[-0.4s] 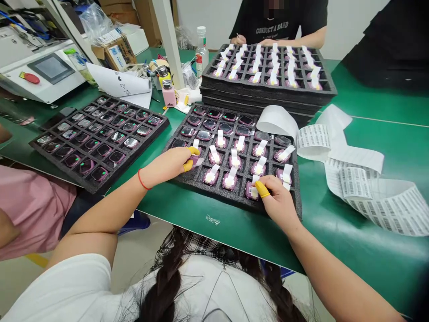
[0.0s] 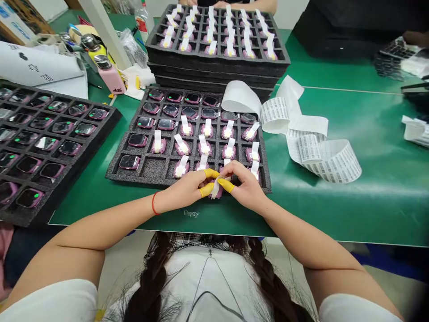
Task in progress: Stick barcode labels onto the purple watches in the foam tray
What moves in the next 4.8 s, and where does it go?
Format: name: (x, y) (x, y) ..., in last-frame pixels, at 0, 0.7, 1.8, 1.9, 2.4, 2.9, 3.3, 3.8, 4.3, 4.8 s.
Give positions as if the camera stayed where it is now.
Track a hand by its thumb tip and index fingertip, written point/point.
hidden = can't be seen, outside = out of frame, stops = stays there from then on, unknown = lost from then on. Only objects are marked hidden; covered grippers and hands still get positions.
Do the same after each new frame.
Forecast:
small barcode label: hidden hidden (218, 184) (225, 178) (225, 176) (217, 185) stops
left hand: (214, 187)/(219, 184) (211, 185)/(215, 185) (211, 184)/(216, 183) (211, 184)/(215, 183) (214, 192)/(216, 182) (216, 195)/(218, 171) (217, 195)/(219, 172) (217, 195)/(218, 172) (217, 196)/(219, 172) (213, 198)/(222, 174)
right hand: (220, 180)/(221, 180) (216, 190)/(217, 187) (222, 188)/(220, 191) (229, 181)/(229, 184) (226, 173)/(231, 180) (221, 183)/(224, 188) (221, 184)/(223, 188) (222, 185)/(223, 188) (215, 183)/(219, 178) (215, 179)/(220, 181)

